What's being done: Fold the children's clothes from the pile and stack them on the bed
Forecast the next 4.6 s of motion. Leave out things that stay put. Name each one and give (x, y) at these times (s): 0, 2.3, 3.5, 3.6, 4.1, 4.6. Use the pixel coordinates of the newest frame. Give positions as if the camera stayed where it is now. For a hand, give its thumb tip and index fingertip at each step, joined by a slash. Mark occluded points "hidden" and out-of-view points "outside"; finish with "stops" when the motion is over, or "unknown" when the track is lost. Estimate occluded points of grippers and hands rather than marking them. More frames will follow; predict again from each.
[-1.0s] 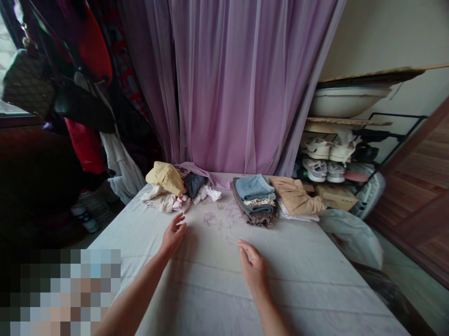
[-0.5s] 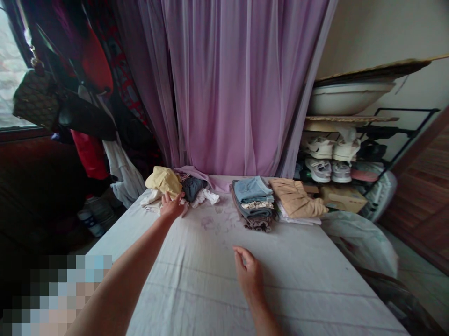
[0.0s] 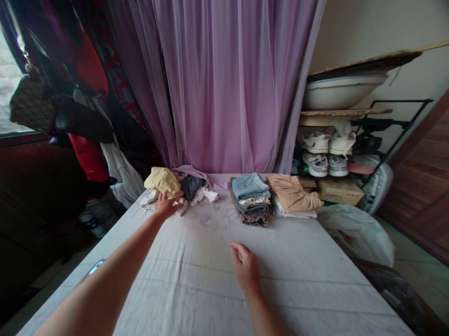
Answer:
yellow child's dress with straps: (163, 181) (203, 255) (214, 258) (213, 253) (220, 278) (221, 277)
left hand: (178, 205)/(178, 197) (158, 189)/(153, 184) (173, 288)/(185, 275) (175, 275)/(184, 268) (165, 318)/(176, 302) (176, 229)/(180, 218)
right hand: (234, 249)/(227, 246) (299, 216)/(296, 206) (275, 252)/(272, 244) (269, 257)/(267, 241) (281, 274)/(282, 256) (250, 242)/(257, 248)

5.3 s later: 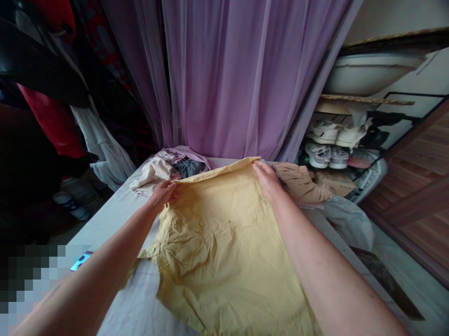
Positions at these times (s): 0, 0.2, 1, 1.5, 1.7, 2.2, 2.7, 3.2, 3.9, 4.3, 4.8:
yellow child's dress with straps: (224, 247) (223, 245) (228, 246) (228, 240) (229, 239) (226, 238) (230, 256) (226, 236) (224, 231) stops
left hand: (181, 183)/(180, 182) (187, 196)/(179, 181) (176, 295)/(179, 286) (171, 293)/(180, 289) (172, 291)/(179, 282) (167, 290)/(174, 286) (154, 299)/(155, 301) (174, 245)/(171, 248) (201, 263)/(207, 253) (181, 247)/(178, 232) (174, 248)/(168, 248)
right hand: (251, 161)/(251, 161) (243, 183)/(244, 174) (253, 282)/(244, 269) (237, 322)/(228, 318) (246, 318)/(239, 321) (303, 318)/(289, 306) outside (284, 244)/(280, 243) (277, 245)/(274, 234) (278, 236)/(276, 223) (271, 231)/(271, 219)

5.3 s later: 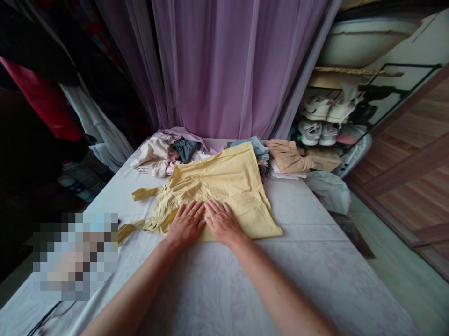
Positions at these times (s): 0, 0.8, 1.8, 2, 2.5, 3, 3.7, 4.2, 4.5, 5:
left hand: (206, 219)/(208, 206) (178, 216)/(180, 205) (187, 223)/(187, 208) (187, 224)/(188, 208) (173, 212)/(174, 202) (164, 200)/(156, 205) (155, 197)/(150, 204) (174, 202)/(171, 195) (188, 211)/(184, 202) (188, 211)/(183, 204)
right hand: (206, 216)/(202, 203) (252, 210)/(251, 199) (274, 219)/(277, 213) (274, 218)/(276, 212) (276, 221)/(272, 216) (272, 222)/(272, 220) (274, 223)/(272, 226) (275, 223)/(273, 220) (278, 224)/(274, 225) (292, 221)/(283, 218)

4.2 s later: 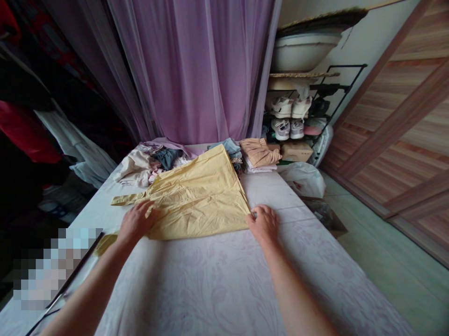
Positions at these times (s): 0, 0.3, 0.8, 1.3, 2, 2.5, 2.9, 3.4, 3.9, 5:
left hand: (157, 209)/(155, 203) (171, 215)/(168, 208) (172, 216)/(168, 210) (173, 213)/(171, 208) (198, 221)/(197, 207) (182, 223)/(181, 207) (177, 223)/(175, 208) (172, 224)/(170, 211) (128, 230)/(134, 222) (82, 239)/(93, 227)
right hand: (253, 214)/(252, 212) (255, 214)/(252, 216) (266, 210)/(260, 209) (255, 219)/(255, 224) (198, 217)/(195, 205) (229, 211)/(228, 200) (231, 209)/(230, 199) (214, 221)/(213, 211) stops

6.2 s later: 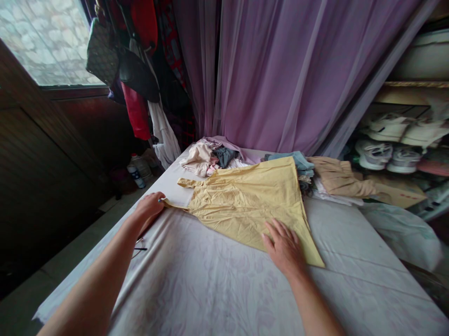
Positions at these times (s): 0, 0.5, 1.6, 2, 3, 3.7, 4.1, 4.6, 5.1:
yellow child's dress with straps: (251, 204) (249, 204) (253, 205) (253, 205) (247, 211) (244, 217) stops
left hand: (159, 203)/(165, 199) (180, 183)/(176, 180) (213, 201)/(212, 191) (224, 216)/(225, 204) (212, 174)/(213, 173) (205, 200)/(208, 200) (204, 205)/(208, 206) (212, 207)/(216, 206) (238, 211)/(237, 199)
right hand: (266, 233)/(265, 223) (266, 233)/(264, 223) (266, 234)/(265, 224) (265, 234)/(263, 223) (288, 167)/(289, 169) (305, 238)/(290, 229) (305, 248)/(293, 241) (303, 253)/(293, 248) (304, 254)/(295, 250)

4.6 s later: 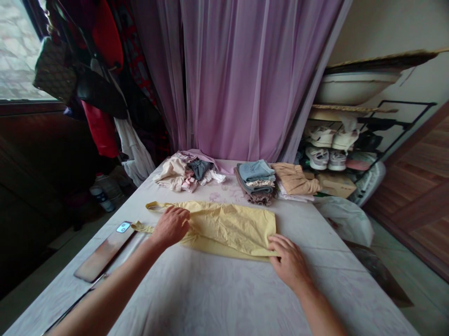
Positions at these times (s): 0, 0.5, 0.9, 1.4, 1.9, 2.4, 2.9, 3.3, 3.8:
left hand: (187, 223)/(192, 222) (215, 222)/(214, 210) (214, 223)/(214, 212) unknown
right hand: (275, 254)/(267, 251) (276, 254)/(268, 252) (278, 254)/(270, 252) (277, 254)/(267, 248) (277, 251)/(261, 244) (275, 253)/(260, 248) (284, 257)/(266, 245) (259, 248)/(252, 237) (248, 245)/(244, 234)

